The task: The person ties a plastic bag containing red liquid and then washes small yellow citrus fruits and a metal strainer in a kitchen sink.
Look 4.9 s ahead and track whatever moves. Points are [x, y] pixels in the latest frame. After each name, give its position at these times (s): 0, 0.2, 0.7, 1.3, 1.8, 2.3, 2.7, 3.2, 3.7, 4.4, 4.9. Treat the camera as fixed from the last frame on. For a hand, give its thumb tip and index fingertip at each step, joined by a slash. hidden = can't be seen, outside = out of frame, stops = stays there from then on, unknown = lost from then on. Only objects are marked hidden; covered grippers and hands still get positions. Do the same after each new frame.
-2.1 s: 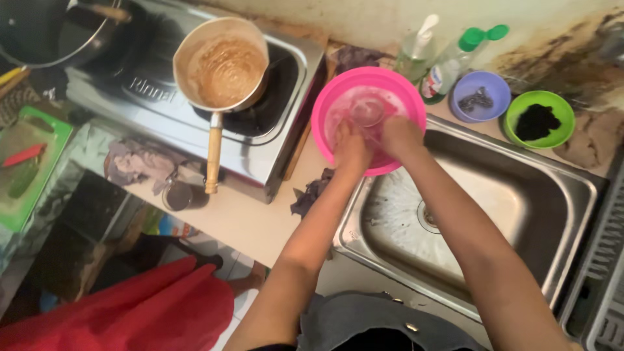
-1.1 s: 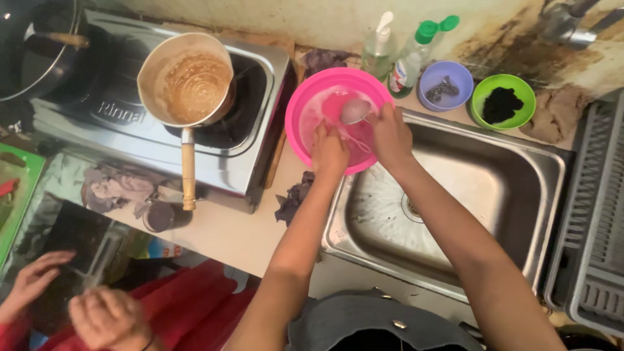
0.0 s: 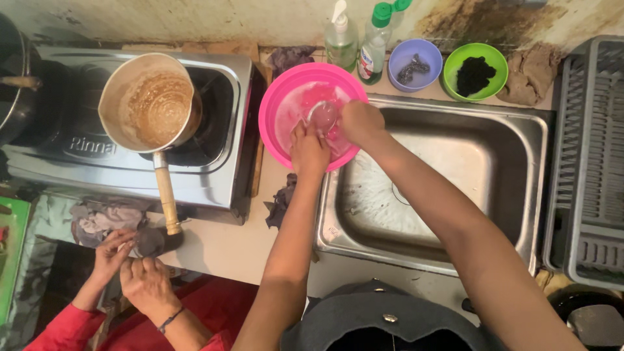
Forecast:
small metal mesh strainer: [324, 116] [323, 119] [324, 98] [331, 103] [320, 117] [325, 119] [326, 119] [329, 115] [329, 101] [329, 101] [331, 94]
right hand: [342, 122]/[347, 119] [342, 127]/[348, 120] [356, 108]/[353, 106] [347, 110]/[357, 105] [352, 123]/[352, 123] [354, 126]/[354, 125] [358, 126]/[355, 124] [358, 122]/[357, 120] [360, 113]/[358, 109] stops

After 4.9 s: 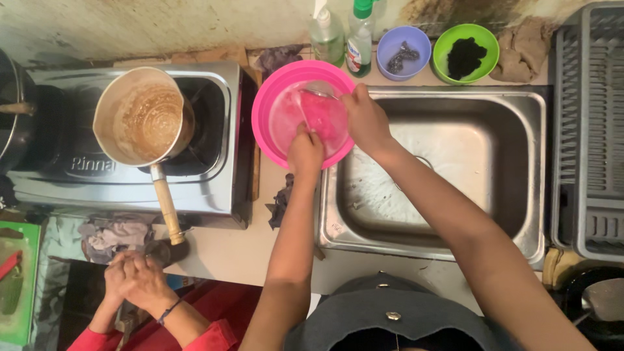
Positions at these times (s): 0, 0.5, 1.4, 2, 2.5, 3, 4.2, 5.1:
small metal mesh strainer: [320, 92] [326, 90] [320, 108] [356, 114] [432, 147] [479, 163] [482, 169] [468, 165]
left hand: [313, 132]/[305, 123] [314, 132]/[307, 123] [321, 141]/[319, 124] [320, 137]/[323, 127] [409, 159]/[412, 149] [415, 146]/[438, 150] [425, 149]/[444, 156] [435, 153]/[437, 159]
right hand: [349, 110]/[345, 104] [347, 96]/[353, 96] [349, 112]/[353, 115] [381, 142]/[383, 122] [451, 187]/[447, 181] [476, 211]/[480, 200] [474, 207]/[473, 202] [460, 197]/[460, 196]

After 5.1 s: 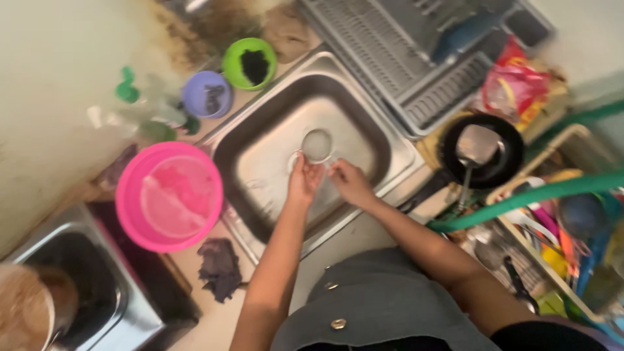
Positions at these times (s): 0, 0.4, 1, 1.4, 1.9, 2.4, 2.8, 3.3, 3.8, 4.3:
small metal mesh strainer: [317, 145] [315, 143] [286, 151] [279, 166] [278, 167] [288, 139] [288, 153] [299, 155] [295, 141] [294, 151]
pink plastic spoon: [174, 198] [174, 198] [174, 198] [177, 204] [188, 198] [270, 166] [301, 178] [309, 188] [305, 172] [302, 171]
black scouring pad: [254, 66] [254, 66] [254, 66] [254, 66] [254, 66] [254, 66] [254, 66] [265, 62] [284, 119] [285, 144]
left hand: [299, 151]/[306, 154] [296, 157]/[313, 155] [226, 170]/[219, 170] [200, 204]/[189, 203] [190, 199]/[179, 190] [276, 166]/[279, 162] [301, 165]/[306, 163] [306, 168]/[300, 168] [306, 157]/[303, 155] [311, 164]/[306, 158]
right hand: [330, 171]/[332, 170] [328, 172]/[330, 170] [303, 175]/[306, 175] [298, 189]/[302, 189] [298, 190]/[300, 190] [300, 174]/[301, 175] [313, 182]/[319, 179] [266, 74]/[259, 57] [281, 129]/[271, 115] [290, 157]/[283, 148]

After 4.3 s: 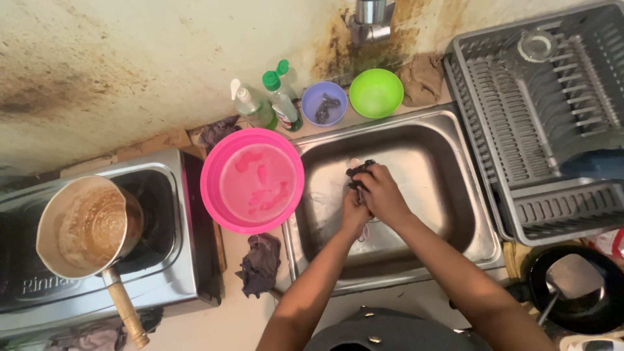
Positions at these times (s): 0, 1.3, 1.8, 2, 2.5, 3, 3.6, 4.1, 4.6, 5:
small metal mesh strainer: [360, 181] [259, 162] [255, 179] [258, 184] [258, 181] [257, 181] [287, 170] [340, 145] [359, 147] [342, 154]
pink plastic spoon: [360, 203] [257, 178] hidden hidden hidden [246, 184] [268, 176] [322, 156] [341, 135] [341, 166]
black scouring pad: [360, 173] [366, 104] stops
chrome faucet lever: [381, 26] [381, 26] [381, 26] [381, 26] [381, 26] [381, 26] [381, 26] [379, 35] [368, 48] [368, 48]
left hand: [370, 200]/[368, 193] [265, 183]/[259, 174] [266, 197]/[246, 188] [270, 201]/[253, 193] [270, 194]/[255, 185] [258, 189]/[263, 190] [273, 175]/[284, 169] [326, 146]/[341, 144] [348, 132]/[358, 134] [355, 175]/[345, 153]
right hand: [361, 188]/[359, 176] [314, 140]/[310, 128] [256, 179]/[252, 164] [262, 172]/[260, 163] [258, 177]/[258, 166] [258, 169]/[254, 161] [354, 66]/[379, 55] [397, 21]/[385, 26] [358, 105]/[359, 101] [351, 128]/[340, 131]

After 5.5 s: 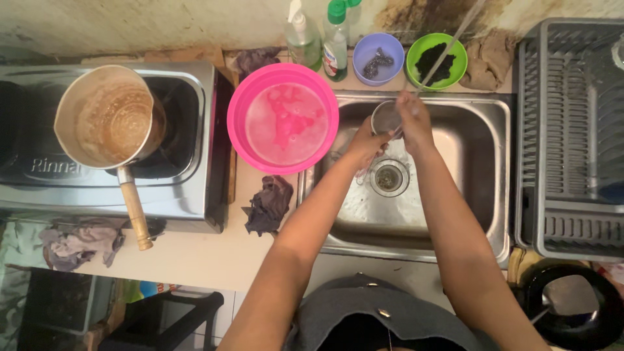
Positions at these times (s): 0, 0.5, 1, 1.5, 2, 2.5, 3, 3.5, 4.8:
small metal mesh strainer: [388, 119] [401, 124] [413, 90] [392, 115] [394, 113] [431, 118] [496, 126] outside hidden
pink plastic spoon: [375, 154] [390, 159] [407, 124] [391, 146] [394, 144] [424, 144] [463, 143] outside hidden
left hand: [392, 135]/[386, 122] [401, 131]/[406, 136] [418, 99]/[424, 96] [399, 133]/[402, 125] [403, 130]/[393, 117] [412, 138]/[413, 104] [446, 158]/[449, 107] [479, 179]/[500, 142] [438, 173]/[453, 161]
right hand: [403, 99]/[399, 97] [417, 96]/[407, 94] [491, 28]/[499, 13] outside [491, 4]/outside [428, 121]/[427, 111] [501, 130]/[501, 120] outside outside

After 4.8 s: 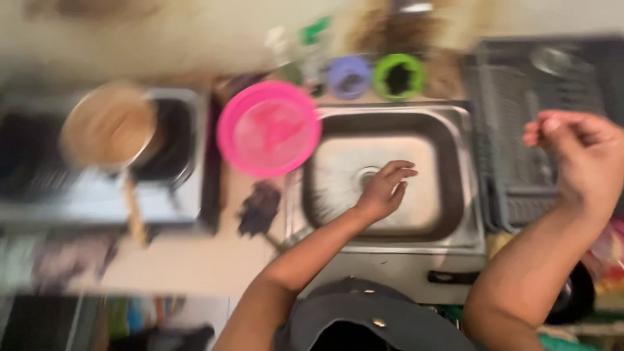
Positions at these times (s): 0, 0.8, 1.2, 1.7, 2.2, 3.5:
light mauve-grey rag: [73, 258] [73, 258] [73, 258] [73, 258] [73, 258] [5, 303]
left hand: [404, 184]/[415, 173] [260, 265]/[263, 262] [220, 297]/[223, 295] outside outside [1, 314]/[12, 314]
right hand: [549, 124]/[548, 126] [282, 243]/[279, 240] [250, 279]/[250, 272] [202, 336]/[202, 327] [147, 317]/[148, 311] [8, 282]/[1, 279]

